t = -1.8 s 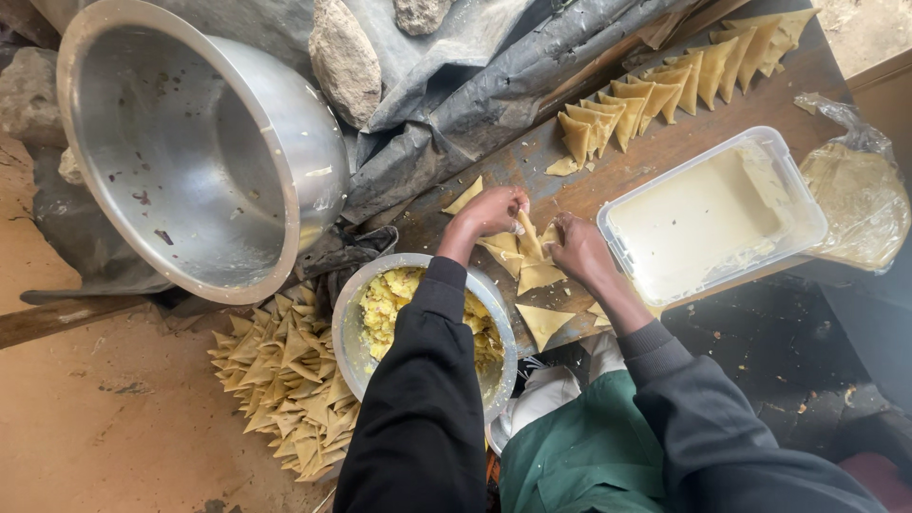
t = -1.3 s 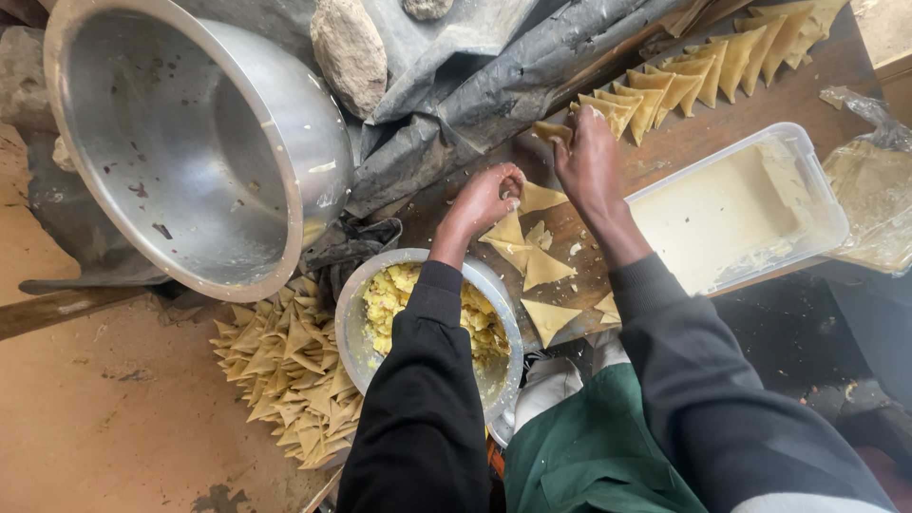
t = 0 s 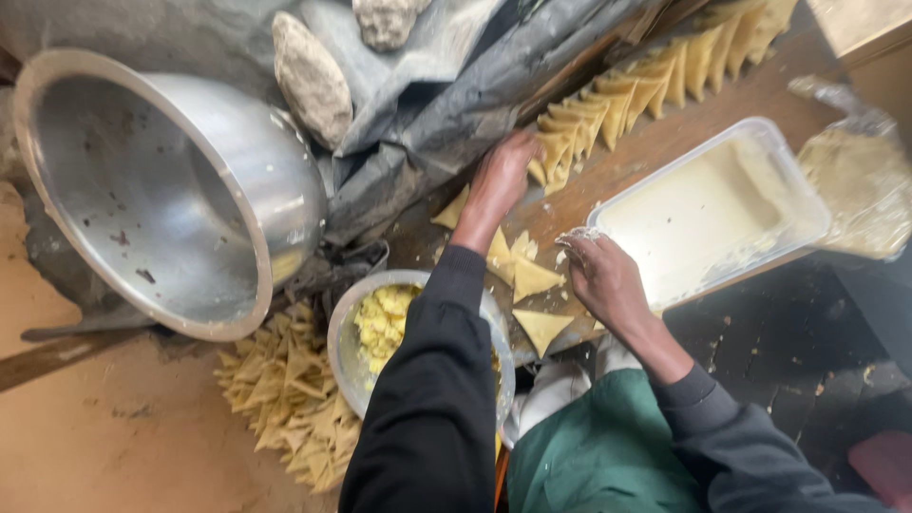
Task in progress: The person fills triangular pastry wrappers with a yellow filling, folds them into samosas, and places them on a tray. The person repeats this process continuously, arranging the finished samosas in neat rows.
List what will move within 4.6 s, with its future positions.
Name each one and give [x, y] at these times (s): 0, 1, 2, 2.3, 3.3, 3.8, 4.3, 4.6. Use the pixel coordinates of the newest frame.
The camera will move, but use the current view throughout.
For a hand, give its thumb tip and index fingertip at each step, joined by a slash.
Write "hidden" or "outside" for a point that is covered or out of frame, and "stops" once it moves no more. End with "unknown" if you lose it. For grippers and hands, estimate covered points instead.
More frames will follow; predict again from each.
folded triangular pastry wrapper: [532, 276] [540, 221] [534, 161] [534, 161] [534, 161] [534, 161] hidden hidden
folded triangular pastry wrapper: [499, 255] [515, 263] [522, 174] [519, 173] [519, 173] [519, 173] hidden hidden
folded triangular pastry wrapper: [453, 212] [453, 212] [453, 212] [491, 238] [511, 186] [505, 180] [488, 184] [488, 184]
left hand: [518, 151]/[542, 145] [505, 249]/[511, 250] [516, 164]/[528, 158] [499, 194]/[495, 151] [473, 197]/[490, 190] [486, 182]/[498, 183] [475, 340]/[473, 323] [397, 449]/[398, 428]
right hand: [572, 257]/[565, 234] [553, 238]/[557, 222] [526, 260]/[529, 229] [499, 241]/[512, 202] [529, 206]/[530, 184] [575, 352]/[569, 336] [561, 344]/[570, 321] [532, 342]/[535, 312]

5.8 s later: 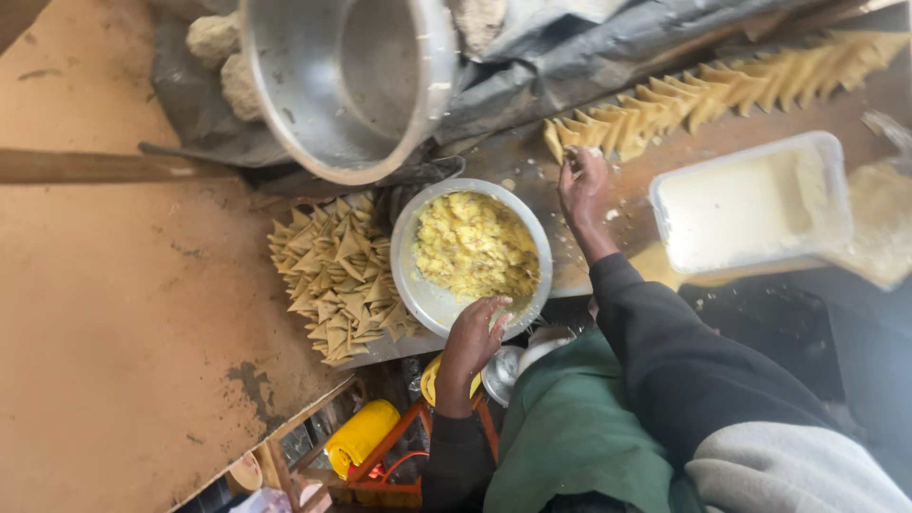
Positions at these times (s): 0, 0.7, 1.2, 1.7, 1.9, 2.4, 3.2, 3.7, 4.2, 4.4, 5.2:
samosa pastry cone: hidden [606, 277] [599, 309] [490, 367] [472, 339] [467, 356] [396, 364] [407, 342] [429, 331] [448, 330] [452, 340]
metal spoon: [517, 284] [517, 284] [517, 284] hidden hidden hidden [499, 269] [502, 260] [493, 303] [441, 344] [446, 385]
left hand: [504, 314]/[504, 294] [530, 323]/[532, 306] [436, 416]/[433, 400] [481, 341]/[508, 333] [482, 340]/[494, 321] [485, 377]/[478, 358] [415, 361]/[394, 352] [424, 342]/[402, 330] [442, 339]/[426, 325] [462, 345]/[446, 324] [465, 354]/[447, 334]
right hand: [562, 160]/[564, 148] [614, 290]/[610, 271] [608, 296]/[602, 285] [505, 372]/[498, 371] [492, 404]/[464, 403] [472, 380]/[468, 354] [525, 265]/[529, 260] [518, 248]/[523, 254] [527, 286]/[518, 284] [494, 338]/[481, 323] [496, 371]/[476, 364]

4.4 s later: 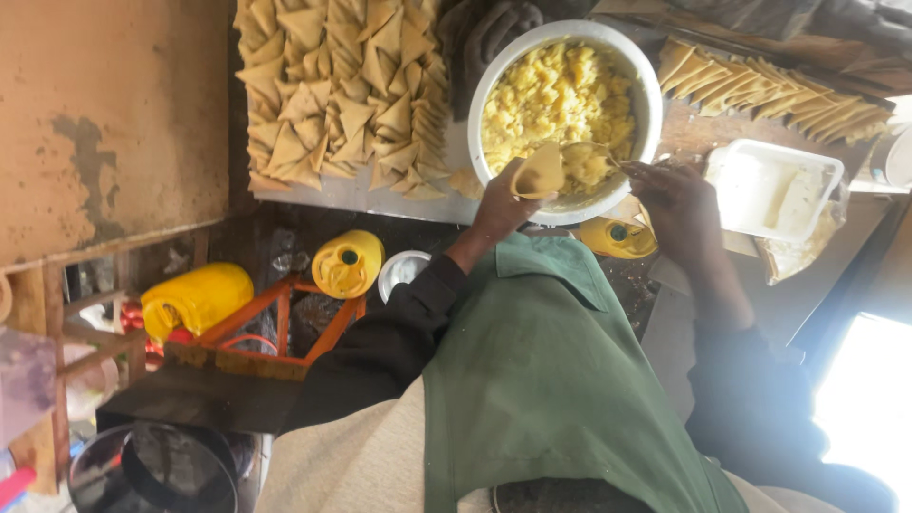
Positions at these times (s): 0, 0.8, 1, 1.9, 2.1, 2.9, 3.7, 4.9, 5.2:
samosa pastry cone: [539, 172] [569, 175] [515, 151] [504, 183] [512, 186] [501, 198] [554, 213] [567, 192] [591, 195]
metal spoon: [596, 161] [599, 196] [588, 170] hidden hidden hidden hidden hidden hidden
left hand: [547, 195]/[538, 165] [572, 199]/[568, 166] [540, 173]/[526, 141] [526, 202]/[506, 176] [529, 209]/[514, 176] [522, 210]/[505, 175] [557, 215]/[567, 203] [581, 197]/[589, 180] [605, 206]/[606, 177]
right hand: [634, 189]/[627, 167] [629, 221]/[624, 201] [642, 193]/[634, 177] [558, 185]/[546, 183] [519, 219]/[507, 206] [503, 205]/[499, 197] [588, 203]/[595, 183] [591, 214]/[592, 195] [619, 211]/[627, 188]

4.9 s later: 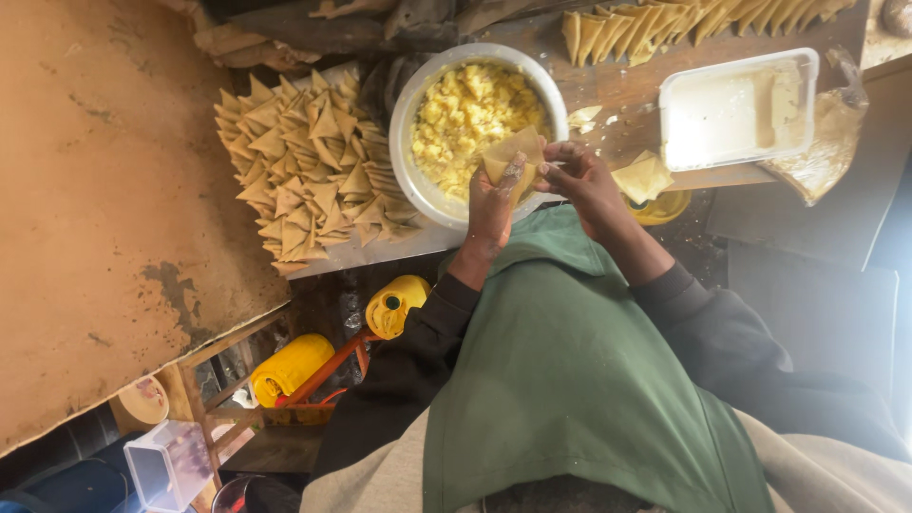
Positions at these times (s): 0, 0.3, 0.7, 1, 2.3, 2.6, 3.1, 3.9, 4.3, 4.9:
samosa pastry cone: [513, 158] [539, 155] [573, 123] [600, 119] [572, 150] [568, 157] [544, 161] [488, 197] [514, 175] [532, 182]
left hand: [520, 157]/[528, 139] [555, 158]/[550, 131] [586, 128]/[584, 108] [619, 125]/[620, 97] [565, 153]/[578, 137] [566, 159]/[573, 142] [542, 170]/[553, 144] [491, 212]/[481, 178] [505, 193]/[506, 170] [529, 183]/[540, 168]
right hand: [544, 170]/[545, 152] [577, 157]/[583, 132] [725, 117]/[734, 88] [743, 116]/[759, 85] [632, 154]/[590, 124] [610, 173]/[590, 159] [596, 189]/[554, 150] [508, 188]/[482, 146] [516, 172]/[496, 124] [523, 166]/[504, 141]

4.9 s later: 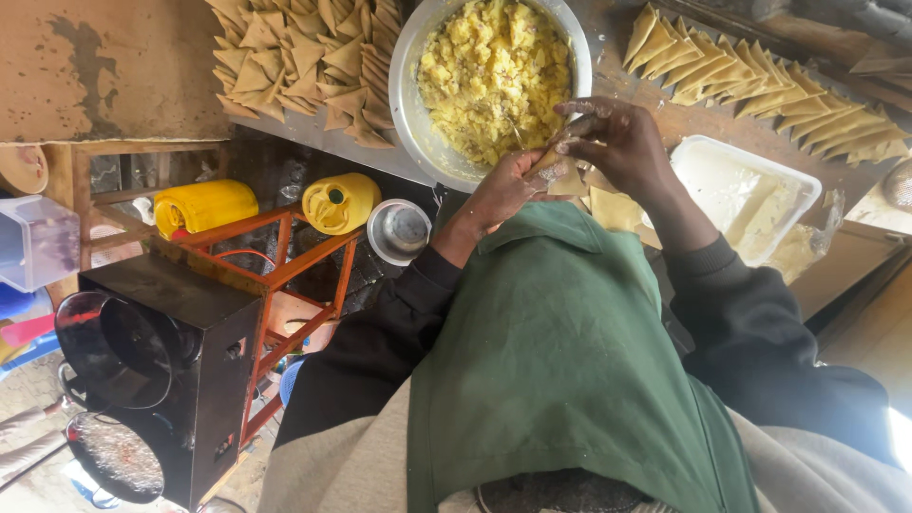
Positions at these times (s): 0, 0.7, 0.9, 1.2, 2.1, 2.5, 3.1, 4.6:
samosa pastry cone: [559, 165] [522, 135] [535, 143] [536, 145] [724, 110] [738, 108] [756, 106] [756, 106]
samosa pastry cone: hidden hidden hidden hidden [662, 192] [662, 192] [634, 196] [504, 178]
left hand: [561, 168]/[575, 158] [532, 146]/[531, 123] [547, 158]/[538, 131] [552, 161]/[547, 135] [593, 168]/[574, 93] [547, 188]/[545, 144] [546, 186]/[552, 162] [511, 200]/[518, 170]
right hand: [567, 149]/[562, 112] [560, 139]/[567, 107] [569, 133]/[573, 104] [587, 133]/[585, 107] [727, 118]/[741, 109] [801, 90]/[813, 81] [627, 194]/[635, 189] [521, 181]/[528, 173]

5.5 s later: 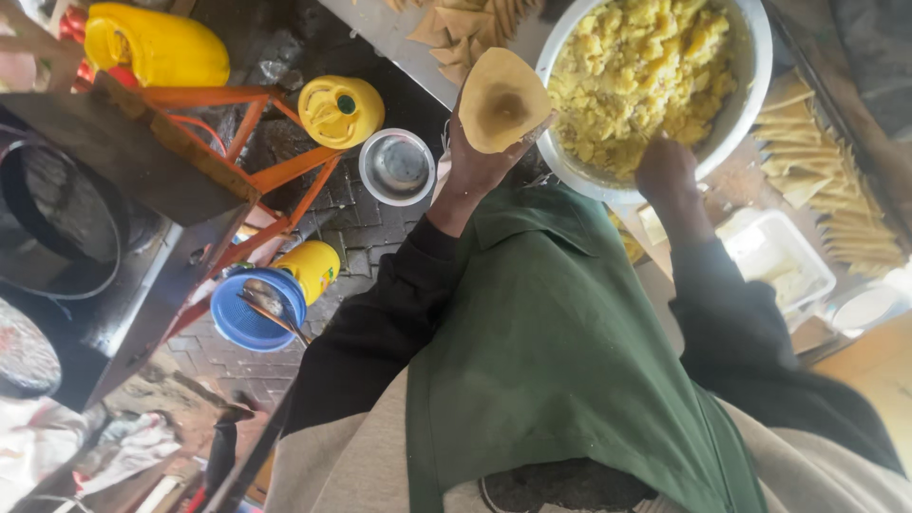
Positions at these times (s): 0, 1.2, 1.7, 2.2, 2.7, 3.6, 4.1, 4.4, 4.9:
samosa pastry cone: [502, 101] [474, 114] [605, 116] [570, 79] [498, 119] [580, 120] [556, 140] [556, 142] [527, 151]
metal spoon: hidden [614, 142] [667, 122] [638, 139] [619, 138] [678, 137] [628, 156] [621, 142] [615, 138]
left hand: [545, 124]/[514, 90] [506, 131]/[482, 88] [618, 140]/[603, 74] [584, 109]/[570, 69] [517, 135]/[501, 92] [584, 133]/[576, 82] [572, 144]/[565, 101] [564, 152]/[560, 113] [530, 159]/[529, 122]
right hand: [650, 154]/[654, 145] [642, 156]/[618, 143] [711, 190]/[690, 136] [685, 170]/[661, 138] [633, 147]/[617, 138] [716, 175]/[700, 139] [681, 167]/[659, 151] [637, 151]/[620, 146] [668, 165]/[653, 145]

